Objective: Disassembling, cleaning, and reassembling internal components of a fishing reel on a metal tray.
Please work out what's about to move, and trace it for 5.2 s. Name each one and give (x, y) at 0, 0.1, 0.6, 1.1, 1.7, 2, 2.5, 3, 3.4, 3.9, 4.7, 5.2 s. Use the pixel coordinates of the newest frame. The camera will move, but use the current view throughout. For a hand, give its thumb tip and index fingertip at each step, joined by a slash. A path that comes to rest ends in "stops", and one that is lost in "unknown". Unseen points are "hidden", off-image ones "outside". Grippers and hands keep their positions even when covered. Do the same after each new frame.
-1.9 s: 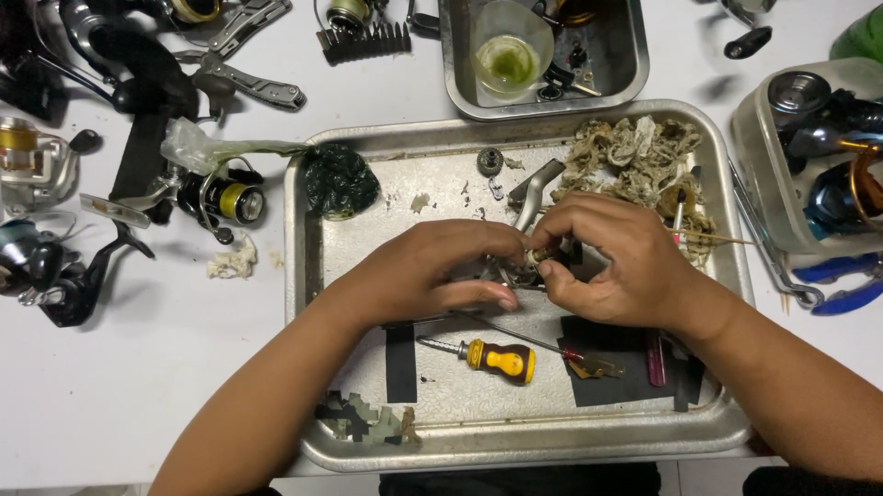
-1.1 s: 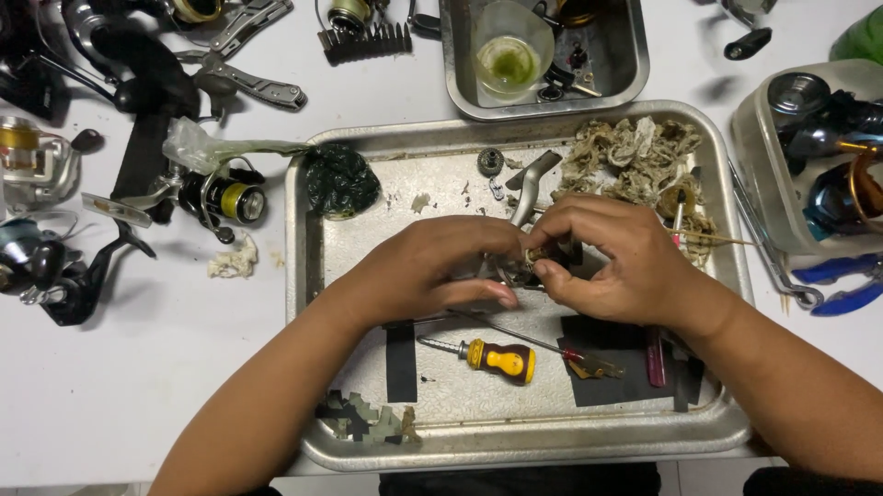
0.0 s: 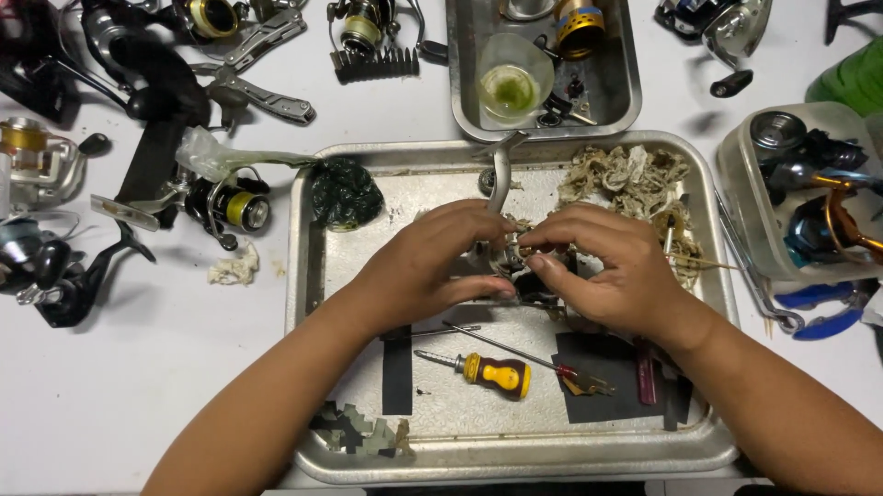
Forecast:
left hand: (509, 287)/(508, 243) (512, 291)/(511, 246) (514, 295)/(515, 252) (511, 292)/(507, 255) (512, 290)/(512, 246) (512, 292)/(509, 255) (511, 284)/(502, 265) (515, 288)/(507, 269) (507, 266)/(510, 233) (500, 266)/(509, 260) (493, 271)/(461, 210) (504, 279)/(467, 195)
right hand: (528, 252)/(524, 243) (527, 255)/(523, 246) (528, 259)/(521, 253) (542, 256)/(524, 249) (543, 253)/(526, 245) (544, 255)/(526, 248) (545, 271)/(530, 266) (545, 273)/(533, 273) (521, 286)/(523, 254) (520, 275)/(525, 255) (527, 284)/(531, 260) (524, 270)/(518, 246)

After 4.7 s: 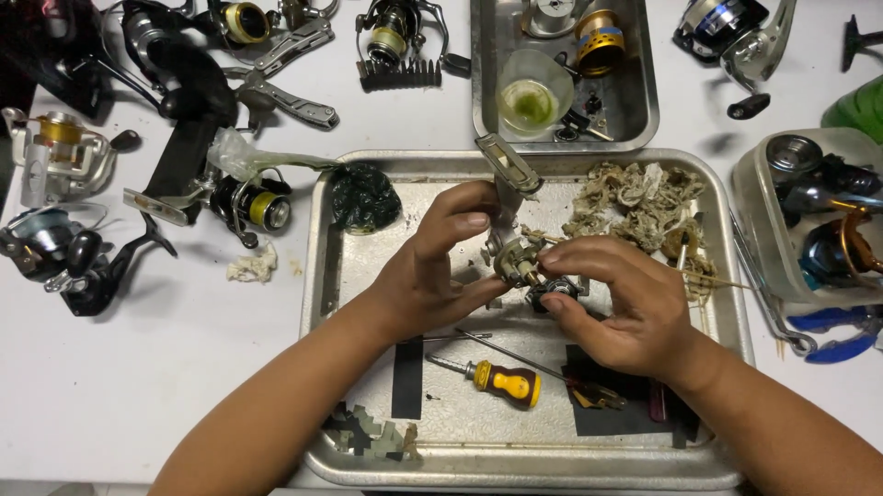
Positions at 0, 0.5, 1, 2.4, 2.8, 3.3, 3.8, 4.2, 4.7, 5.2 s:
left hand: (511, 279)/(485, 219) (522, 288)/(490, 204) (527, 301)/(520, 225) (515, 261)/(504, 224) (523, 277)/(510, 237) (512, 277)/(507, 236) (520, 283)/(510, 241) (513, 270)/(507, 237) stops
right hand: (544, 294)/(549, 270) (542, 280)/(536, 256) (531, 279)/(531, 244) (536, 273)/(543, 257) (538, 275)/(545, 268) (545, 268)/(538, 264) (537, 278)/(550, 278) (536, 285)/(544, 283) stops

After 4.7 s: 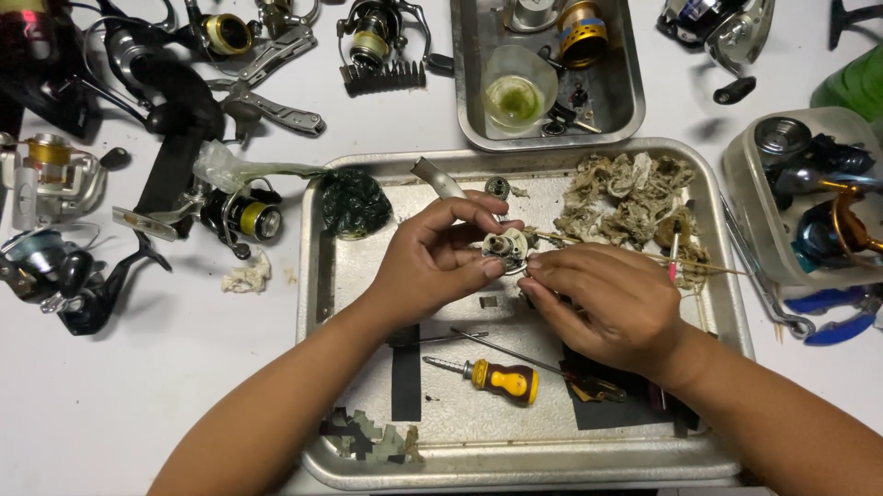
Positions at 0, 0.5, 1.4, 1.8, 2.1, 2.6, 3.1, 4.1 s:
partly disassembled silver fishing reel body: (506, 248) (508, 249) (507, 256) (506, 262) (501, 269) (477, 240) (462, 226) (461, 233)
left hand: (501, 267)/(495, 234) (500, 269)/(493, 236) (471, 281)/(495, 213) (439, 242)/(474, 228) (438, 234)/(466, 237) (432, 202)/(452, 203) (424, 193)/(438, 190) (425, 194)/(445, 187)
right hand: (525, 281)/(530, 284) (524, 283)/(529, 283) (508, 292)/(514, 284) (500, 298)/(503, 292) (501, 301)/(499, 295) (596, 73)/(603, 77) (498, 12)/(504, 5) outside

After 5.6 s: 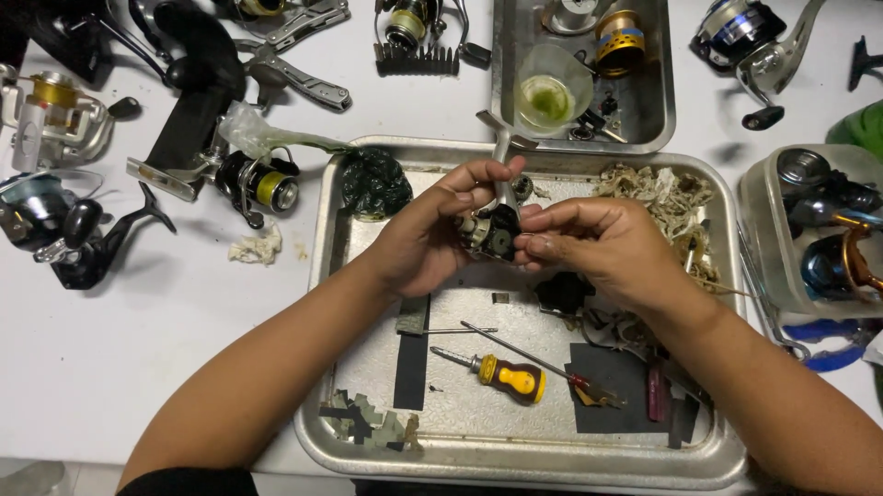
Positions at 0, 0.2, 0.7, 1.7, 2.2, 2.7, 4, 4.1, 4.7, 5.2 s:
partly disassembled silver fishing reel body: (495, 231) (496, 231) (505, 232) (507, 251) (497, 265) (501, 272) (469, 332) (467, 333) (467, 329) (484, 287)
left hand: (466, 200)/(503, 175) (462, 197)/(511, 169) (470, 205)/(532, 169) (483, 191)/(528, 221) (496, 195)/(526, 247) (509, 206)/(541, 277) (473, 299)/(494, 309) (470, 298)/(491, 310) (466, 291)/(485, 306) (483, 260)/(502, 258)
right hand: (533, 250)/(526, 227) (533, 247)/(528, 228) (534, 250)/(527, 232) (546, 240)/(547, 229) (550, 241)/(545, 225) (550, 236)/(543, 226) (531, 258)/(523, 239) (526, 266)/(518, 239) (518, 281)/(513, 272) (545, 260)/(544, 253)

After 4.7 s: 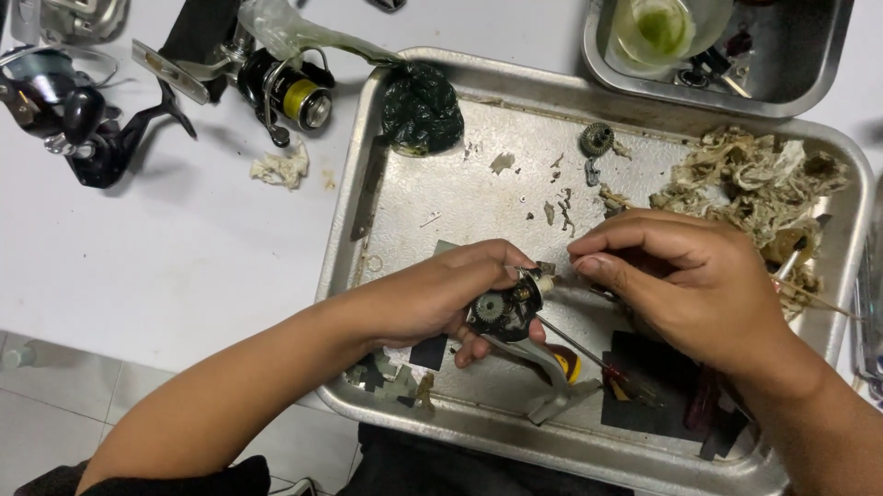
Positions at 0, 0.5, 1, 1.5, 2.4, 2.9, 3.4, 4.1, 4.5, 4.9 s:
partly disassembled silver fishing reel body: (505, 306) (537, 267) (579, 263) (556, 245) (562, 254) (567, 253) (572, 261) (585, 225) (582, 217) (582, 214)
left hand: (512, 264)/(529, 282) (543, 236)/(565, 233) (572, 239)/(590, 214) (549, 217)/(574, 179) (559, 236)/(581, 178) (558, 233)/(592, 184) (566, 248)/(590, 187) (584, 261)/(581, 140) (588, 267)/(580, 129) (592, 268)/(588, 136)
right hand: (580, 266)/(575, 254) (625, 251)/(625, 241) (625, 248)/(629, 232) (624, 250)/(619, 221) (624, 235)/(628, 224) (605, 249)/(614, 235) (609, 256)/(605, 240) (596, 247)/(603, 236) (594, 243)/(597, 235) (596, 239)/(598, 234)

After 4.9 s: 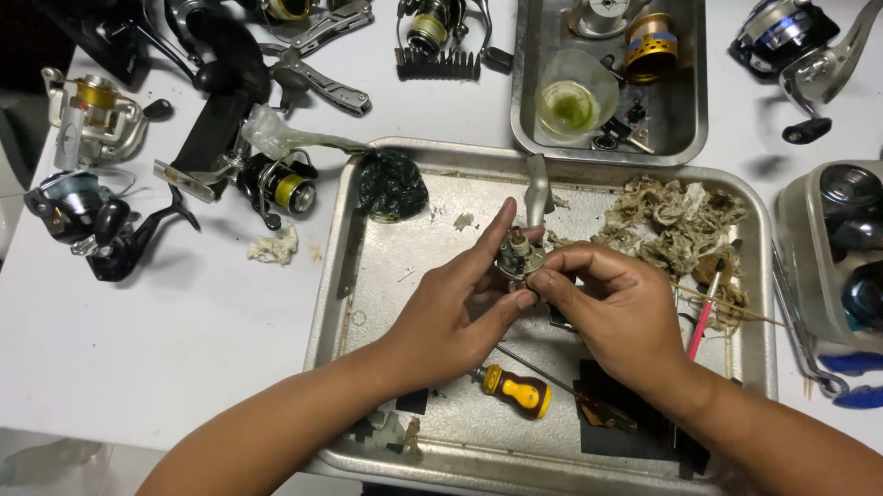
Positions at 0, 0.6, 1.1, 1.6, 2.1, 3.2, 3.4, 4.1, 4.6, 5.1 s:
partly disassembled silver fishing reel body: (520, 260) (522, 260) (514, 257) (519, 262) (516, 284) (518, 303) stops
left hand: (532, 303)/(512, 199) (533, 301)/(512, 198) (529, 299)/(503, 198) (522, 287)/(506, 193) (501, 270)/(525, 225) (513, 279)/(535, 245) (516, 280)/(539, 253) (516, 280)/(545, 259) (515, 279)/(550, 272) (516, 279)/(549, 289)

